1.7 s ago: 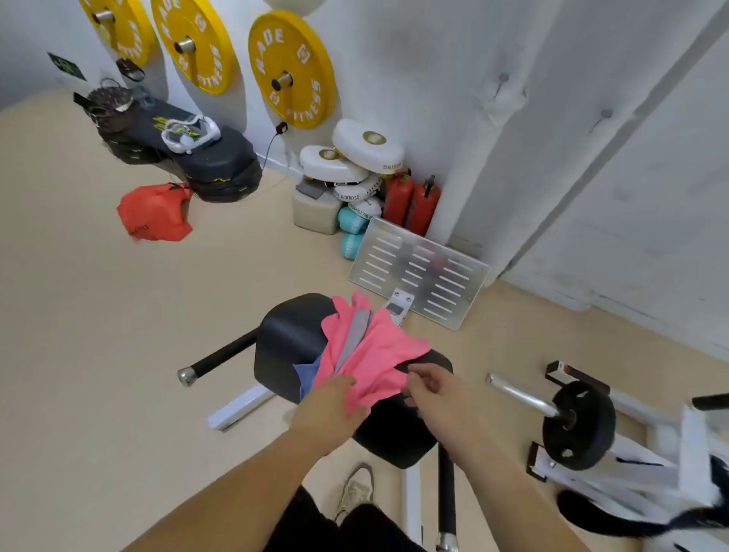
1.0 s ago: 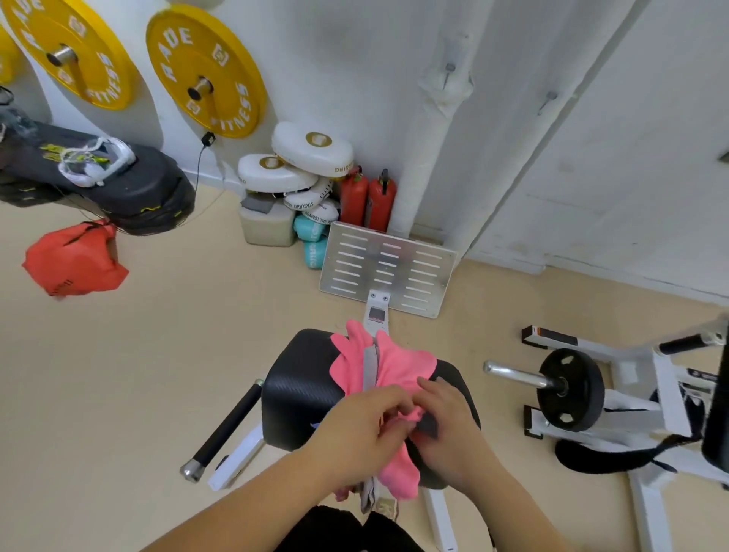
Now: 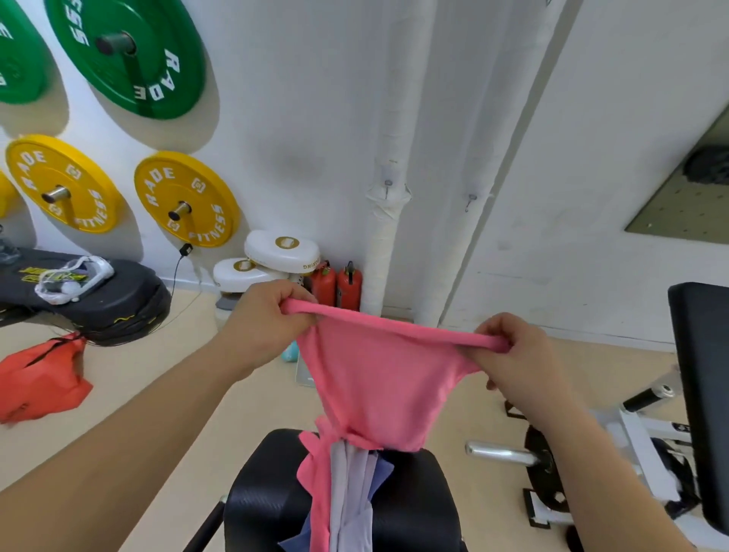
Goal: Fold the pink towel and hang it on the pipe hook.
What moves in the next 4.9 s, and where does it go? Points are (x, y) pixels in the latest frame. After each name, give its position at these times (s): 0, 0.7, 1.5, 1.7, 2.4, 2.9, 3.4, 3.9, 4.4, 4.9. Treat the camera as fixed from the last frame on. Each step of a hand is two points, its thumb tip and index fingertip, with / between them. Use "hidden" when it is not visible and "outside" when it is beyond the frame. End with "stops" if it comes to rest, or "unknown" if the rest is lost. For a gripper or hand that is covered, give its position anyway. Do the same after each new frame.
pink towel: (382, 376) (327, 487) outside outside (337, 489) (338, 491) (338, 478) (350, 497) (322, 441) (300, 482)
left hand: (306, 320)/(316, 310) (236, 476)/(252, 479) outside outside (294, 420)/(295, 426) (304, 431)/(311, 428) (290, 427)/(287, 421) (268, 458)/(273, 455) (225, 386)/(239, 379) (199, 490)/(213, 486)
right hand: (471, 351)/(476, 349) (433, 551)/(433, 546) outside outside (402, 441)/(401, 445) (376, 445)/(377, 450) (408, 447)/(403, 447) (446, 469)/(433, 457) (423, 422)/(423, 412) (388, 525)/(384, 513)

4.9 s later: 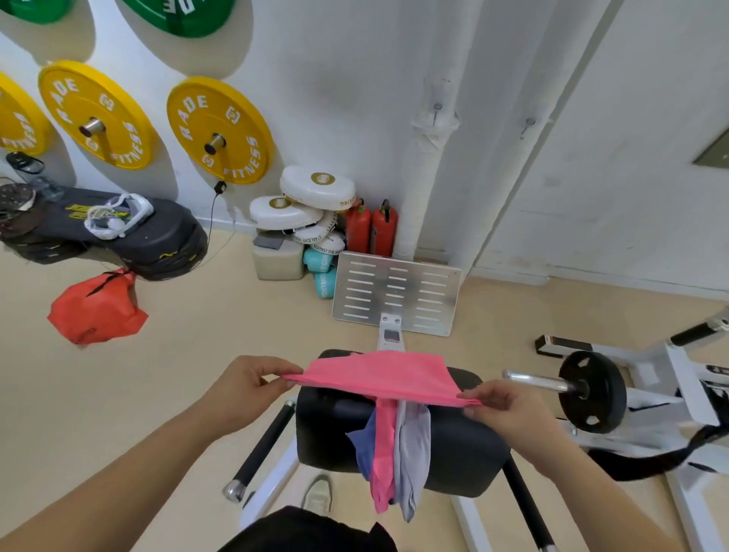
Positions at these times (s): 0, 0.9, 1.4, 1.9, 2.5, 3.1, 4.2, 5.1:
pink towel: (382, 377) (384, 432) (381, 428) (396, 420) (431, 416) (479, 421) (456, 417) (485, 426)
left hand: (291, 380)/(304, 376) (311, 411)/(322, 411) (314, 414)/(316, 401) (325, 397)/(325, 399) (379, 366)/(374, 372) (473, 399)/(470, 406) (452, 421)/(446, 405) (485, 433)/(477, 424)
right hand: (465, 415)/(462, 405) (446, 419)/(446, 422) (429, 400)/(429, 402) (464, 417)/(465, 416) (490, 410)/(491, 404) (512, 435)/(503, 420) (464, 450)/(462, 413) (500, 422)/(498, 418)

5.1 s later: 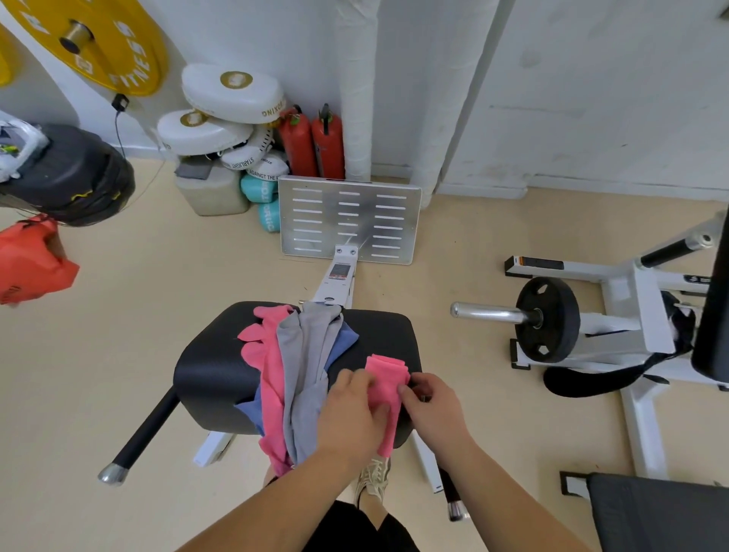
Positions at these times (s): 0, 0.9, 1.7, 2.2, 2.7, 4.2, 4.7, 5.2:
pink towel: (385, 393) (215, 461) outside outside outside hidden hidden hidden
left hand: (382, 402)/(375, 391) (214, 494)/(201, 451) outside outside outside unknown
right hand: (403, 388)/(403, 381) (242, 444)/(241, 417) outside outside outside unknown

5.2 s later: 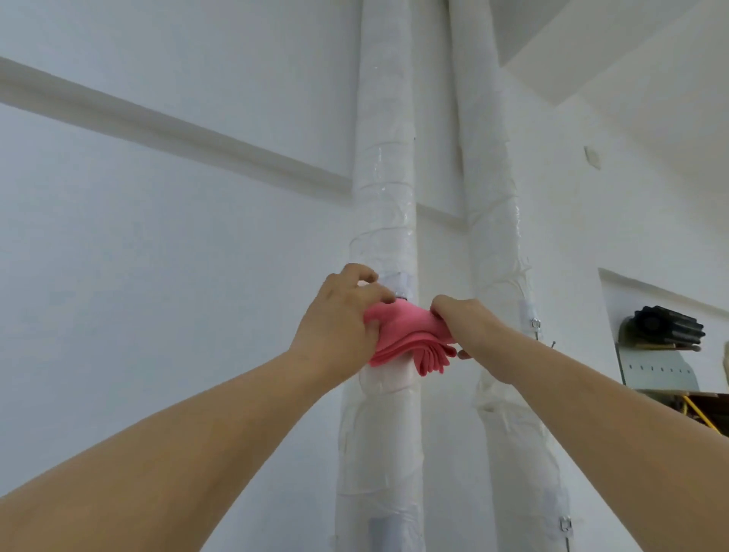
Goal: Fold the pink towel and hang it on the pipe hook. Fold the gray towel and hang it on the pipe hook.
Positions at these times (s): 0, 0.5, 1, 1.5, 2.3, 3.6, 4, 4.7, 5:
left hand: (376, 316)/(396, 302) (385, 323)/(408, 309) (387, 326)/(402, 309) (362, 321)/(362, 303) outside unknown
right hand: (437, 310)/(441, 324) (428, 305)/(416, 331) (447, 304)/(435, 327) (442, 320)/(434, 298) outside unknown

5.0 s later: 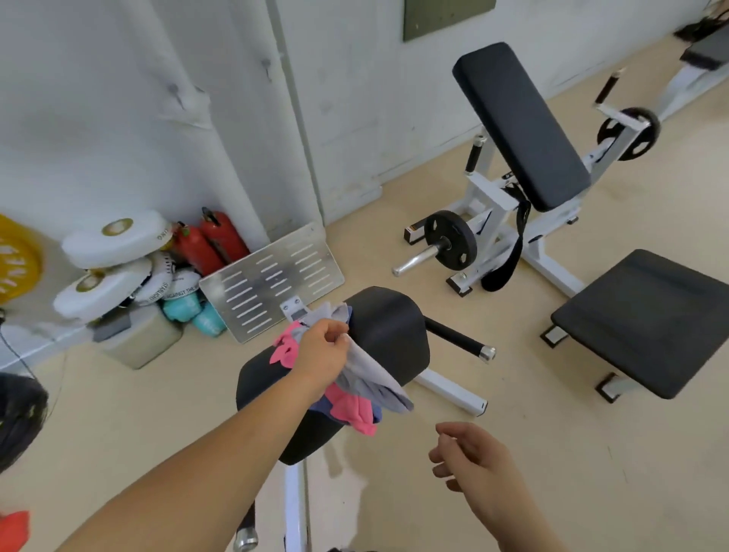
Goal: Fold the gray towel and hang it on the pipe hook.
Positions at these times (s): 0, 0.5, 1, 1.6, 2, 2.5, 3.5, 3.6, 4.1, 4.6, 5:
gray towel: (355, 364) (346, 339) (341, 319) (343, 259) (326, 222) (309, 218) (262, 163) (272, 191) (283, 226) (404, 370) (441, 403)
left hand: (345, 336)/(349, 325) (329, 344)/(323, 346) (324, 320)/(330, 315) (312, 225)/(315, 219) (312, 245)/(298, 242) (298, 199)/(300, 202) (162, 185)/(149, 184) (174, 221)/(163, 221) (174, 243)/(148, 243) (313, 470)/(312, 469) (357, 505)/(356, 515)
right hand: (445, 442)/(435, 435) (383, 344)/(378, 339) (359, 315)/(356, 311) (349, 240)/(317, 225) (313, 158)/(316, 165) (310, 202)/(287, 177) (343, 49)/(339, 46) (351, 105)/(346, 102) (370, 133)/(367, 136) (477, 305)/(483, 314) (510, 339)/(521, 352)

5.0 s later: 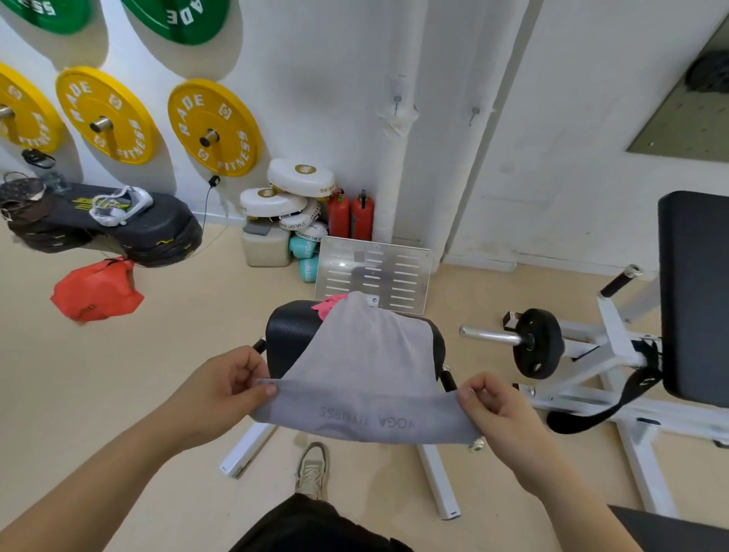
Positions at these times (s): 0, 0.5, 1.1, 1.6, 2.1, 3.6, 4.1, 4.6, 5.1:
gray towel: (367, 376) (378, 320) (375, 319) (377, 320) (388, 308) (387, 311) (387, 292) (397, 281) (399, 236)
left hand: (269, 386)/(263, 388) (329, 298)/(326, 297) (351, 286)/(350, 288) (359, 294)/(363, 292) (364, 290)/(365, 286) (382, 288)/(379, 291) (360, 266)/(356, 258) (345, 258)/(330, 252) (332, 215)/(317, 204)
right hand: (464, 394)/(461, 406) (452, 315)/(447, 318) (423, 302)/(421, 304) (417, 309)/(420, 310) (434, 294)/(433, 288) (446, 307)/(444, 304) (446, 295)/(450, 296) (467, 268)/(463, 266) (473, 232)/(461, 221)

